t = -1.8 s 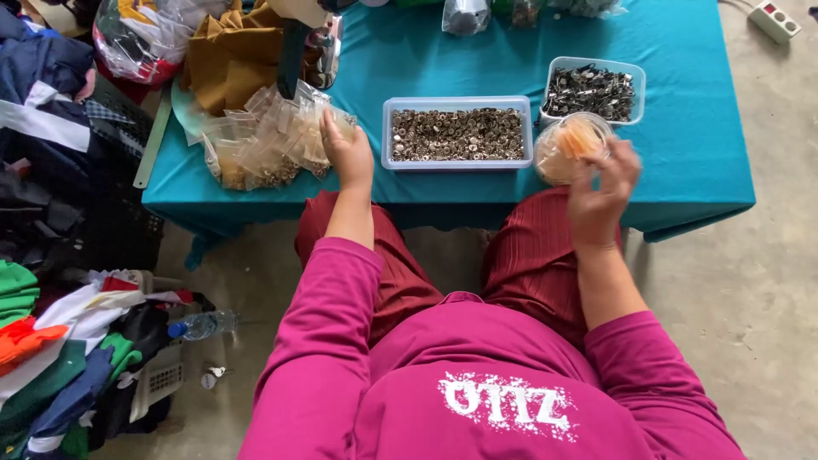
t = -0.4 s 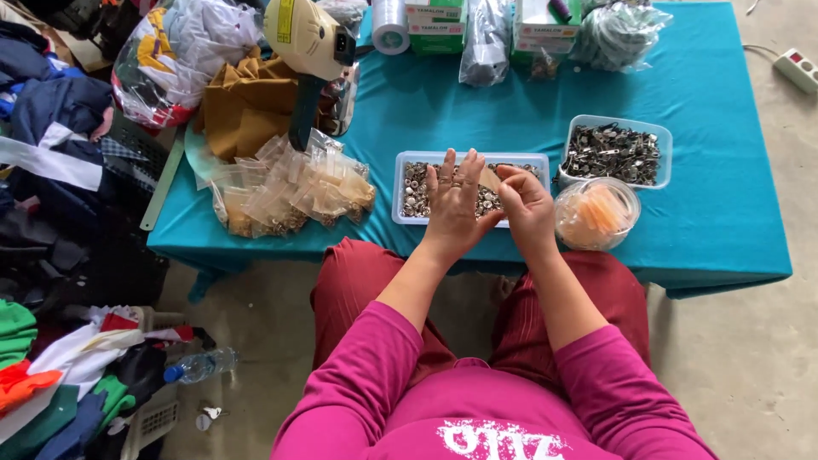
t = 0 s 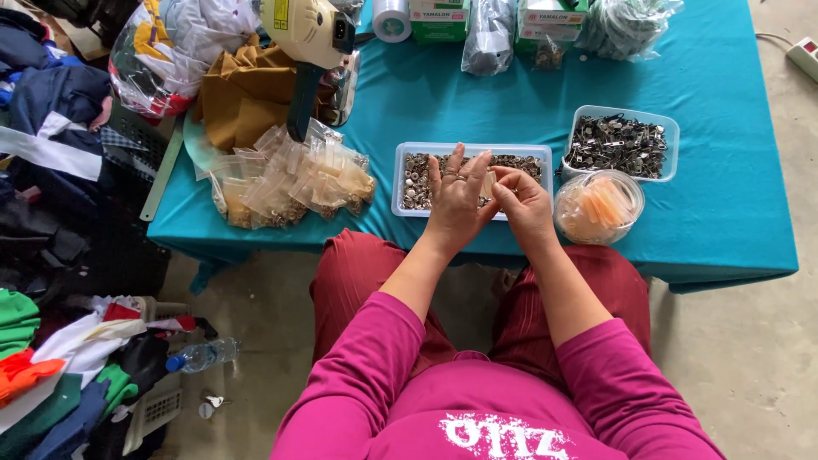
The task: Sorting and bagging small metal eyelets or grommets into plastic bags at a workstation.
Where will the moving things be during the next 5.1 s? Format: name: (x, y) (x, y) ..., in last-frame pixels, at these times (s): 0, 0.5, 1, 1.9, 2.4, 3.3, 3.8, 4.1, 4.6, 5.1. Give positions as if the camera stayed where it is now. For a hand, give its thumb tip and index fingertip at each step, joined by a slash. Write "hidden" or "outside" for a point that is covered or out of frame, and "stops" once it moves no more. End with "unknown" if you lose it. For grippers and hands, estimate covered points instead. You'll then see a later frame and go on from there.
small clear zip bag: (487, 185) (484, 190) (478, 197) (476, 201) (426, 157) (443, 162) (459, 177) (458, 179) stops
left hand: (505, 194)/(490, 153) (495, 201)/(493, 161) (486, 210)/(494, 175) (491, 211)/(491, 177) (448, 163)/(425, 133) (460, 172)/(445, 140) (467, 191)/(459, 155) (466, 194)/(458, 158) (468, 196)/(461, 160) (468, 200)/(462, 165)
right hand: (496, 183)/(497, 188) (505, 186)/(501, 185) (486, 204)/(483, 200) (491, 198)/(484, 180) (460, 193)/(450, 185) (495, 201)/(487, 180) (499, 195)/(487, 180) (499, 182)/(501, 165) (513, 169)/(506, 165) (509, 175)/(504, 165)

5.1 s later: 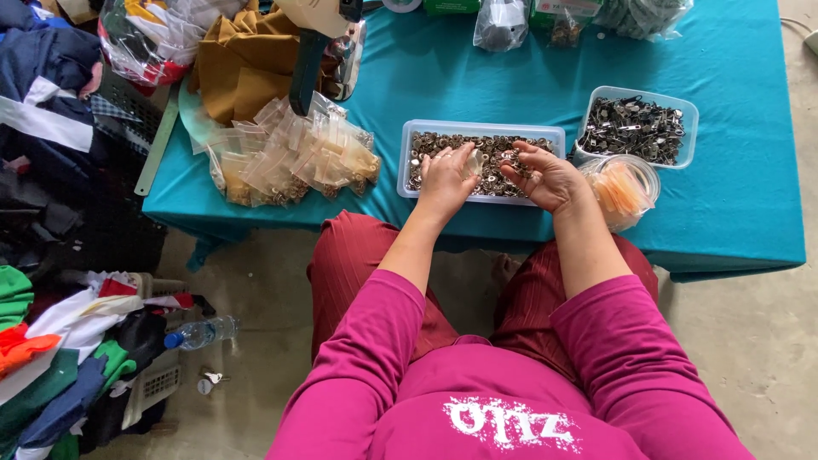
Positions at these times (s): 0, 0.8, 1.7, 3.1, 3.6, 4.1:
right hand: (522, 155)/(517, 144) (519, 158)/(515, 144) (509, 163)/(506, 149) (504, 162)/(497, 146) stops

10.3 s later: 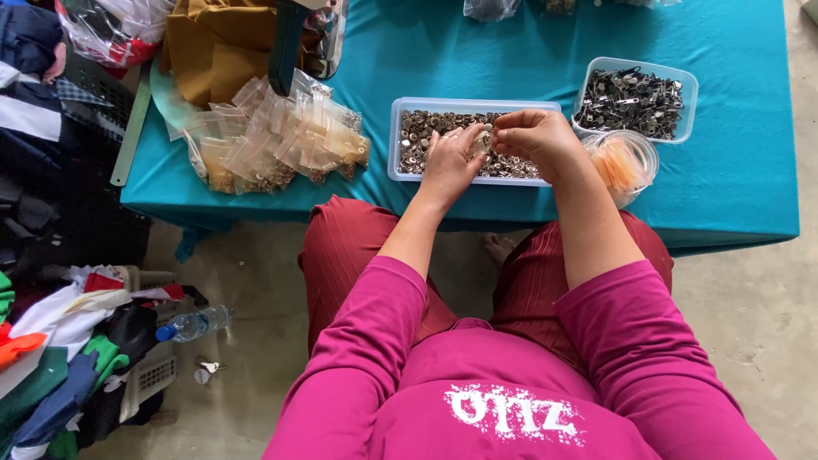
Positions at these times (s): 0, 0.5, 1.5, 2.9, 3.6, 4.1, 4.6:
right hand: (500, 140)/(497, 121) (504, 130)/(500, 116) (507, 138)/(503, 119) (505, 149)/(495, 127) (501, 147)/(494, 125) (507, 139)/(492, 124) (534, 100)/(503, 92)

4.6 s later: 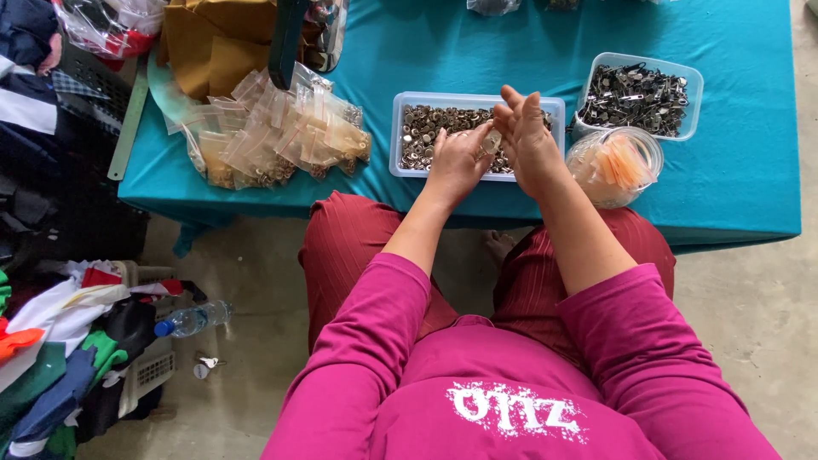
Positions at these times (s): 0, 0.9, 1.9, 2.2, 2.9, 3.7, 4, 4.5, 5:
small clear zip bag: (489, 144) (492, 131) (485, 167) (433, 150) (355, 105) (346, 148) (342, 153) hidden hidden
small clear zip bag: hidden hidden hidden hidden hidden hidden hidden (597, 235) (515, 255)
left hand: (493, 157)/(492, 122) (505, 161)/(506, 119) (482, 163)/(492, 156) (436, 151)/(443, 139) (358, 95)/(350, 84) (383, 153)/(347, 106) (425, 213)/(400, 165) (534, 283)/(528, 217) (510, 261)/(508, 262)
right hand: (539, 95)/(507, 86) (499, 129)/(503, 121) (494, 165)/(496, 143) (525, 208)/(523, 187) (522, 215)/(518, 199) (671, 180)/(679, 173) (644, 166)/(647, 162) (647, 228)/(644, 228) (554, 260)/(558, 242)

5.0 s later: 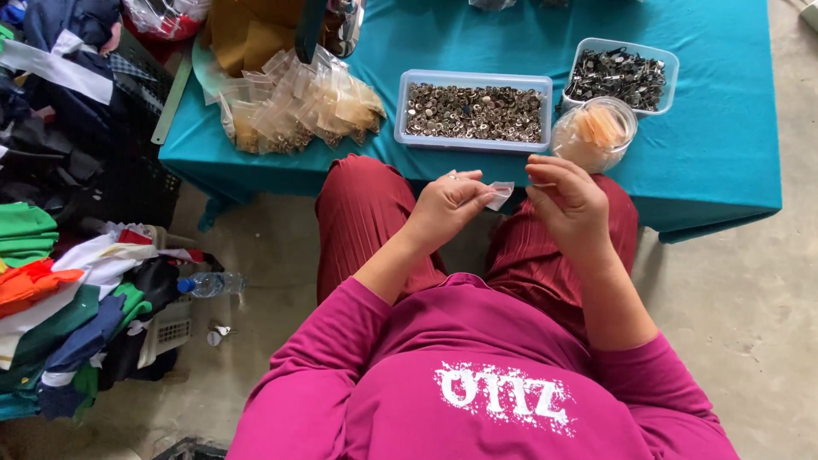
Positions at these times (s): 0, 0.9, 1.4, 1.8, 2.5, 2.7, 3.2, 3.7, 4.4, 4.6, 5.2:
small clear zip bag: (498, 194) (469, 243) (472, 254) (461, 202) (445, 82) (444, 84) (452, 79) (452, 86) (454, 92) stops
left hand: (494, 198)/(493, 201) (489, 224)/(504, 231) (486, 263)/(505, 254) (478, 201)/(490, 183) (454, 65)/(448, 47) (461, 74)/(449, 53) (474, 84)/(458, 59) (470, 92)/(458, 63) (470, 98)/(461, 70) stops
right hand: (528, 188)/(530, 168) (497, 231)/(490, 220) (492, 258)/(476, 268) (494, 167)/(489, 175) (474, 118)/(468, 119) (486, 124)/(477, 122) (490, 124)/(481, 121) (494, 104)/(492, 91) (483, 114)/(476, 118) (477, 124)/(475, 117) (495, 115)/(490, 110)

